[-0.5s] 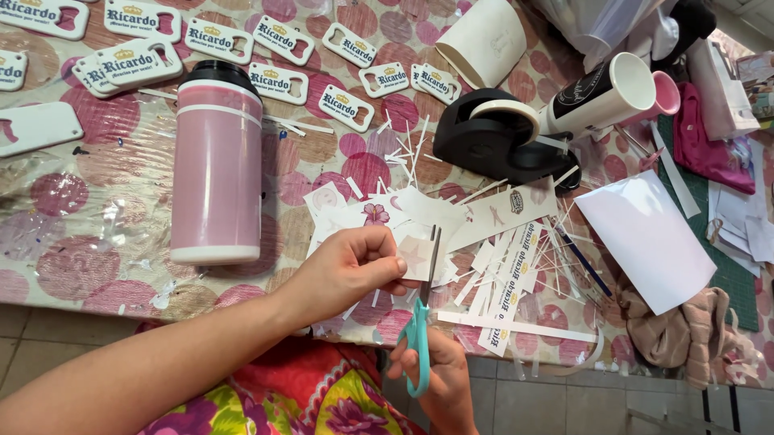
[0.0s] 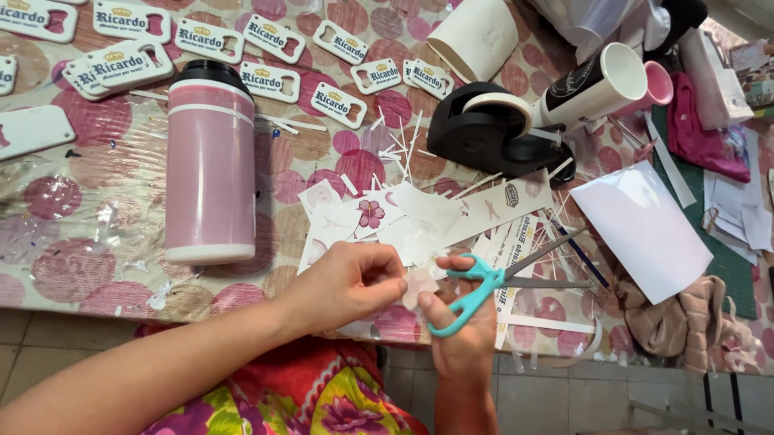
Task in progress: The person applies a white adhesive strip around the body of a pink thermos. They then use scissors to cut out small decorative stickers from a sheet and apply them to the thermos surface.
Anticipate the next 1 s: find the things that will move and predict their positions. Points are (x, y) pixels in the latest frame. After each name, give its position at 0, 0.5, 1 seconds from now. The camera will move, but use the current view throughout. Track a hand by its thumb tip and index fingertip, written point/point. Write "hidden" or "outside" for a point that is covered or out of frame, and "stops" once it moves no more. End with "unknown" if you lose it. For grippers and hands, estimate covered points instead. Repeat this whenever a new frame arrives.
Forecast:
teal-handled scissors: (496, 279) (418, 320) (414, 318)
small paper sticker cutout: (418, 284) (403, 262) (405, 272)
left hand: (401, 285)/(388, 295) (406, 259)/(387, 271) (410, 267)/(389, 282)
right hand: (423, 298)/(453, 265) (403, 364)/(386, 361) (399, 360)/(387, 366)

